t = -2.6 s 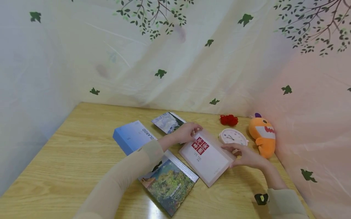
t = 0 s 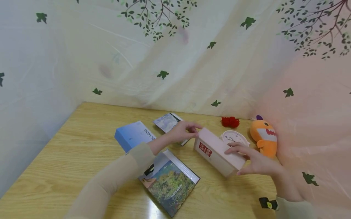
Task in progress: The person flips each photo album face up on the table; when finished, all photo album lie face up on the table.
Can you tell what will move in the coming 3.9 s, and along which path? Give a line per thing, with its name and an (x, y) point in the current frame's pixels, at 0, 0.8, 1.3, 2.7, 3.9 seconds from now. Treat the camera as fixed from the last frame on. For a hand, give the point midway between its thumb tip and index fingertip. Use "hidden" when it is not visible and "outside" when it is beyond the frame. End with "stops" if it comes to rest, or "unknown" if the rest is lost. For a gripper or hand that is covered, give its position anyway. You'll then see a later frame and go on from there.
pale pink photo album with red characters: (219, 153) (216, 157) (210, 160) (211, 159) (209, 163)
left hand: (201, 131) (198, 136) (194, 141) (192, 149) (183, 159)
right hand: (231, 163) (226, 167) (219, 165) (215, 171) (208, 182)

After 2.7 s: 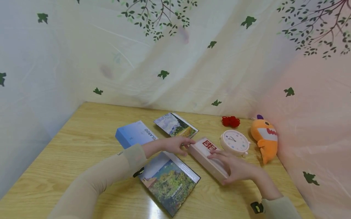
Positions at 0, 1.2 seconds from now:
left hand: (192, 148) (184, 158)
right hand: (215, 170) (208, 181)

